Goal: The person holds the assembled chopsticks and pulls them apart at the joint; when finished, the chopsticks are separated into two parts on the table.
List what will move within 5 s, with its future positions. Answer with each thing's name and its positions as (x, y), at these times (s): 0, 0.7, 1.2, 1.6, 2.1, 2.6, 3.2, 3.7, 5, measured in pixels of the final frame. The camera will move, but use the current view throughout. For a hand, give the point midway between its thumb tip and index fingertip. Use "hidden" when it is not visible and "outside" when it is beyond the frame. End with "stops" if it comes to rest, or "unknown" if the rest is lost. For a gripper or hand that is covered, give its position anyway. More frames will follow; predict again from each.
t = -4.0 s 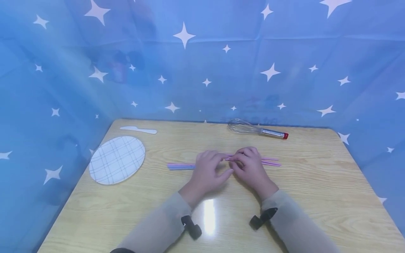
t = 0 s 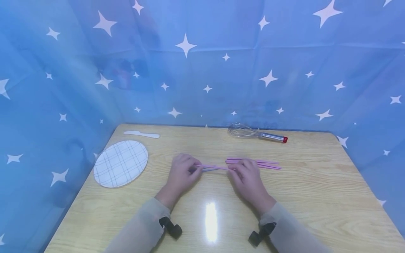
pink chopstick handle half: (202, 166) (216, 169) (231, 174) (239, 173) (241, 171) (240, 172) (239, 170) (241, 167) (242, 161)
pink chopstick tip half: (225, 169) (238, 172) (253, 177) (260, 176) (261, 175) (262, 173) (267, 172) (267, 171) (266, 167)
left hand: (207, 166) (219, 170) (231, 176) (240, 174) (241, 171) (241, 171) (241, 169) (243, 166) (244, 162)
right hand: (234, 170) (246, 174) (260, 179) (269, 179) (271, 177) (273, 176) (278, 175) (278, 174) (277, 168)

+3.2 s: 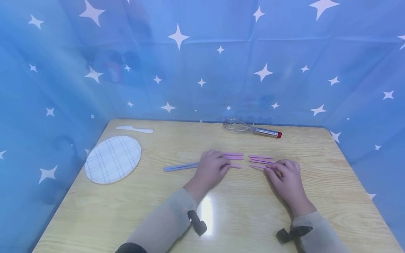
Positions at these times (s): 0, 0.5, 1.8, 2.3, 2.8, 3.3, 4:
pink chopstick handle half: (232, 167) (235, 163) (235, 157) (229, 158) stops
left hand: (236, 165) (238, 162) (239, 157) (237, 159) (227, 161) (206, 157) (186, 163)
right hand: (272, 170) (272, 169) (270, 164) (266, 162) (247, 160) (230, 160) (209, 161)

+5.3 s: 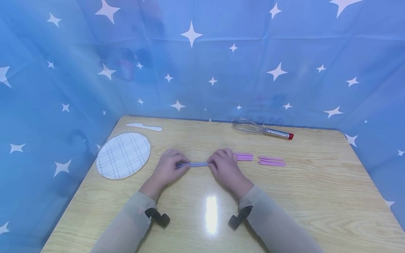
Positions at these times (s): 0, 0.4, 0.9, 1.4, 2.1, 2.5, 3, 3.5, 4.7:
blue chopstick handle half: (188, 164) (188, 164) (186, 162) (189, 161) (199, 161) (210, 163) (227, 164) (244, 167) (246, 166)
blue chopstick tip half: (204, 163) (204, 164) (203, 161) (207, 161) (219, 162) (232, 164) (250, 167) (269, 171) (277, 169)
left hand: (194, 166) (194, 166) (194, 163) (195, 162) (204, 162) (215, 163) (230, 165) (247, 167) (249, 164)
right hand: (213, 164) (213, 164) (213, 162) (216, 162) (229, 163) (241, 165) (258, 168) (277, 172) (287, 170)

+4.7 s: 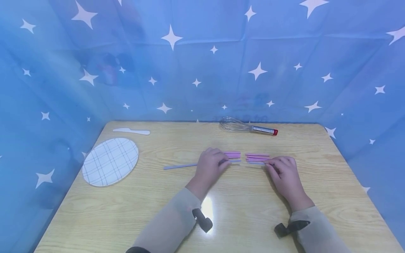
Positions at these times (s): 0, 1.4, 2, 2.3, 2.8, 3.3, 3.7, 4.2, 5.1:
left hand: (235, 162) (235, 158) (237, 160) (238, 161) (233, 161) (222, 161) (204, 159) (185, 162) (181, 166)
right hand: (272, 165) (269, 163) (270, 163) (270, 161) (257, 159) (245, 158) (233, 160) (217, 162) (199, 165)

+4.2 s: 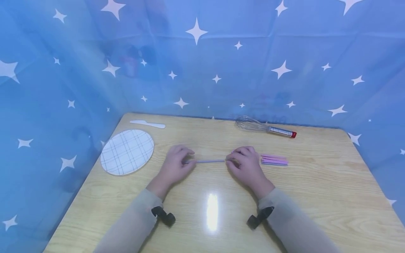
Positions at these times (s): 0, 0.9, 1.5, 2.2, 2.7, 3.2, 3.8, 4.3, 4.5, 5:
blue chopstick handle half: (195, 162) (191, 162) (192, 161) (198, 162) (214, 163) (230, 165) (249, 165) (254, 165) (253, 164) (252, 158)
blue chopstick tip half: (213, 161) (206, 163) (207, 161) (214, 163) (229, 165) (247, 168) (266, 168) (271, 167) (271, 167) (276, 163)
left hand: (200, 159) (195, 162) (196, 161) (203, 161) (218, 162) (233, 164) (250, 164) (254, 164) (254, 164) (249, 158)
right hand: (232, 161) (214, 163) (216, 161) (221, 163) (235, 165) (251, 168) (269, 169) (274, 170) (274, 170) (283, 165)

